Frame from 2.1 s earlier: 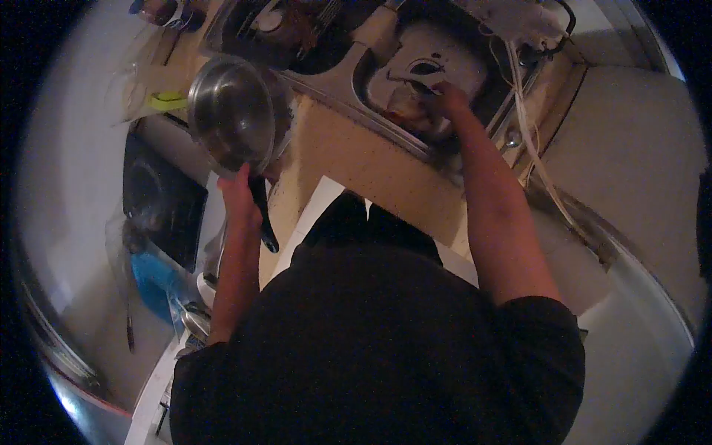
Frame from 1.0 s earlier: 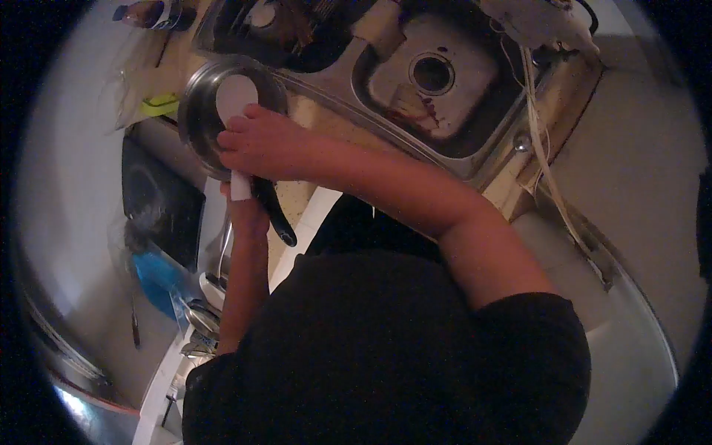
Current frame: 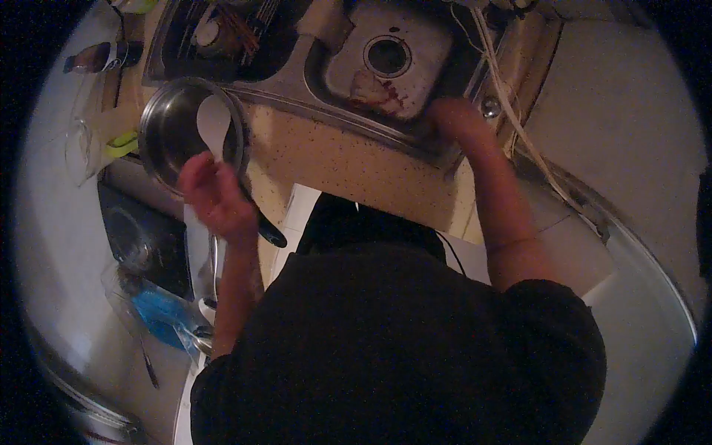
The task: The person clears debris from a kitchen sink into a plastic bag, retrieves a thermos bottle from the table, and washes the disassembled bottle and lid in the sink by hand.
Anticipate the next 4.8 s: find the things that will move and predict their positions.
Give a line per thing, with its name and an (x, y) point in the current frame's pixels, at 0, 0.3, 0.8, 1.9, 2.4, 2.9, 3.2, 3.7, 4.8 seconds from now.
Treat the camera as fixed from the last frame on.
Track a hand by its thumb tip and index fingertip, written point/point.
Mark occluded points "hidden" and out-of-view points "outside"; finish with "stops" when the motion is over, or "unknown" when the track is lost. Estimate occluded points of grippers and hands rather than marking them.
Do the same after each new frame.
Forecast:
left hand: (227, 169)/(205, 157) (348, 89)/(354, 79) (361, 93)/(364, 79) (374, 104)/(371, 89) (388, 188)/(399, 172) (398, 290)/(404, 284) (400, 335)/(405, 328) (379, 382)/(382, 378) (362, 370)/(363, 366)
right hand: (439, 125)/(438, 120) (399, 58)/(396, 55) (410, 49)/(401, 44) (461, 149)/(459, 136) (395, 300)/(395, 294) (366, 335)/(367, 330) (372, 348)/(374, 343) (360, 374)/(363, 370) (346, 392)/(348, 390)

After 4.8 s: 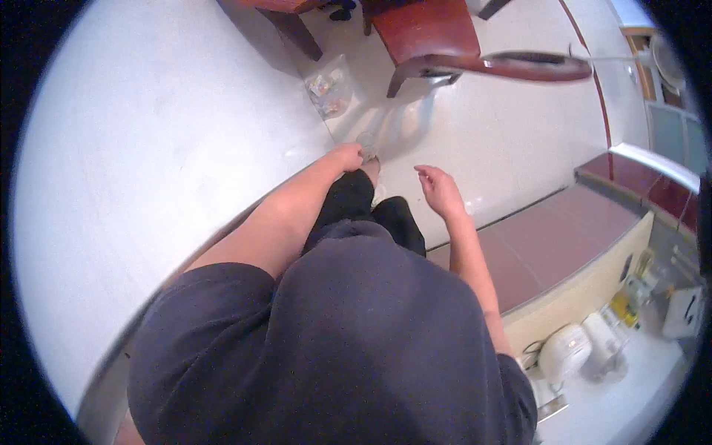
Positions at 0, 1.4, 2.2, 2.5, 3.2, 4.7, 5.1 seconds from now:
translucent plastic trash bag: (330, 89) (319, 78) (317, 92) (308, 118) (280, 321) (187, 405) (185, 400)
left hand: (361, 159)/(360, 154) (340, 98)/(337, 95) (324, 112)/(326, 113) (331, 154)/(334, 155) (288, 298)/(284, 301) (184, 423)/(183, 419) (189, 408)/(190, 401)
right hand: (424, 176)/(420, 168) (390, 97)/(384, 96) (356, 110)/(347, 107) (343, 130)/(326, 113) (283, 292)/(278, 290) (185, 381)/(184, 388) (184, 389)/(186, 388)

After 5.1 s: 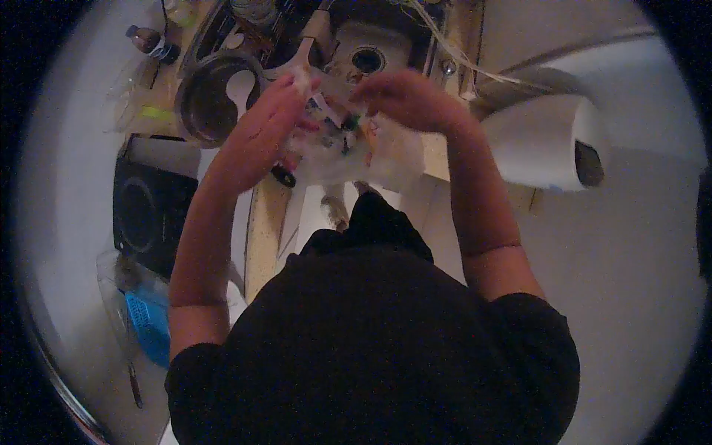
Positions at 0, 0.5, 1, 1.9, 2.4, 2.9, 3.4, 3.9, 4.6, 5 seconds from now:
translucent plastic trash bag: (350, 136) (324, 36) (310, 17) (306, 26) (308, 25) (313, 29) (324, 33) (319, 44) (329, 29) (322, 26)
clump of food scraps: hidden hidden hidden hidden hidden (363, 70) (375, 43) (306, 82) (315, 20) (311, 19)
left hand: (300, 91)/(309, 79) (271, 20)/(281, 41) (251, 1)/(278, 33) (252, 11)/(276, 45) (251, 6)/(275, 45) (258, 13)/(266, 43) (276, 8)/(270, 28) outside/(288, 3) (258, 14)/(278, 18) (251, 11)/(269, 23)
right hand: (368, 106)/(357, 98) (379, 59)/(383, 59) (365, 74)/(361, 72) (355, 72)/(356, 73) (347, 59)/(352, 67) (352, 70)/(358, 66) (373, 31)/(372, 30) (294, 91)/(291, 77) (364, 78)/(364, 74) (345, 83)/(350, 79)

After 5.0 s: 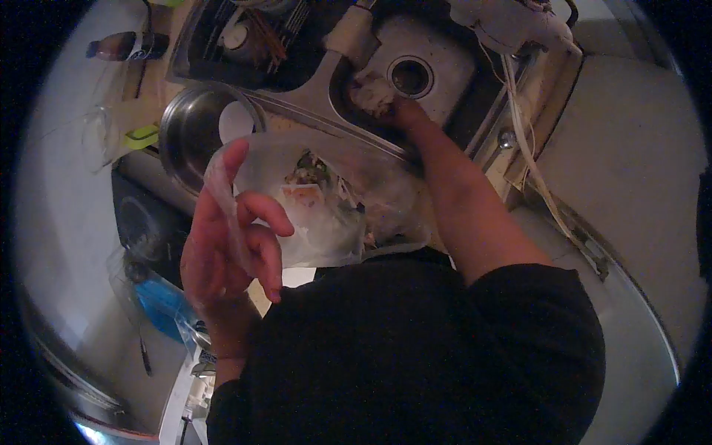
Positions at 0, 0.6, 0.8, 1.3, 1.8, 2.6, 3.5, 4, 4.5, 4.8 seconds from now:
translucent plastic trash bag: (328, 200) (346, 214) (352, 231) (346, 241) (326, 167) (309, 141) (299, 133) (308, 143) (328, 160) (334, 199)
clump of food scraps: (309, 169) (324, 183) (328, 200) (330, 207) (307, 145) (296, 124) (287, 119) (294, 125) (311, 139) (316, 176)
left hand: (190, 229)/(239, 147) (212, 239)/(259, 149) (209, 264)/(261, 157) (202, 251)/(251, 145) (187, 186)/(238, 129) (190, 185)/(248, 133) (186, 188)/(260, 143) (189, 194)/(258, 155) (192, 217)/(254, 162) (199, 235)/(245, 165)
right hand: (375, 113)/(384, 101) (393, 135)/(395, 134) (397, 126)/(397, 124) (342, 183)/(329, 171) (403, 86)/(400, 80) (408, 85)/(406, 81) (410, 86)/(409, 82) (405, 69)/(400, 70) (396, 68)/(397, 69) (413, 64)/(412, 60)

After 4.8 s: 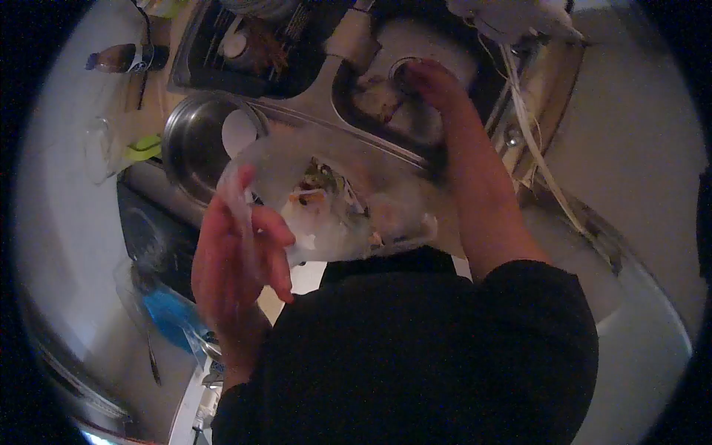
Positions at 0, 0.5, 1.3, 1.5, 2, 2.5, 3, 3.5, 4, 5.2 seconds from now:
translucent plastic trash bag: (336, 200) (321, 236) (345, 229) (348, 242) (311, 355) (287, 413) (330, 341) (362, 332) (358, 329) hidden
clump of food scraps: (318, 178) (308, 274) (329, 245) (330, 259) hidden hidden hidden hidden hidden hidden
left hand: (205, 235)/(249, 170) (201, 318)/(241, 212) (207, 309)/(254, 207) (217, 338)/(260, 240) outside/(268, 412) outside/(292, 424) (339, 359)/(339, 350) (361, 353)/(362, 344) (371, 344)/(370, 338) (262, 228)/(245, 224)
right hand: (411, 68)/(411, 65) (308, 241)/(302, 234) (460, 141)/(460, 135) (471, 145)/(463, 137) (407, 92)/(413, 86) (406, 134)/(415, 129) (422, 110)/(424, 98) (388, 104)/(402, 88) (409, 128)/(418, 117) outside

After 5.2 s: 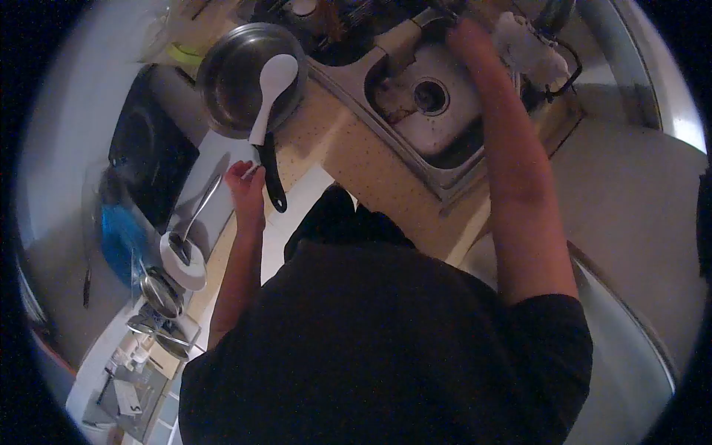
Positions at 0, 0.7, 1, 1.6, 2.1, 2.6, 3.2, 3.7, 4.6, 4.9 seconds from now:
steel saucepan with black handle: (251, 81) (261, 73) (346, 60) (461, 102) (459, 101) (470, 89) stops
white plastic rice paddle: (275, 85) (287, 83) (361, 85) (453, 107) hidden hidden hidden (472, 82) (472, 82) hidden
stained beige dishcloth: (393, 99) (405, 96) (442, 62) (459, 59) (464, 78) (481, 79) (463, 79) (494, 79) (480, 117) (480, 102)
left hand: (259, 169)/(243, 161) (281, 166)/(275, 165) (304, 158)/(299, 151) (397, 106)/(386, 103) (405, 109)/(387, 103) (474, 75)/(481, 90) (477, 77)/(486, 88) (492, 13)/(507, 21) (465, 82)/(497, 106) (474, 86)/(488, 100)
right hand: (450, 32)/(460, 23) (410, 111)/(412, 93) (451, 88)/(453, 66) (463, 68)/(472, 43) (468, 71)/(468, 58) (475, 75)/(481, 66) (467, 54)/(473, 49) (481, 77)/(481, 57) (505, 125)/(480, 98) (501, 91)/(467, 86)

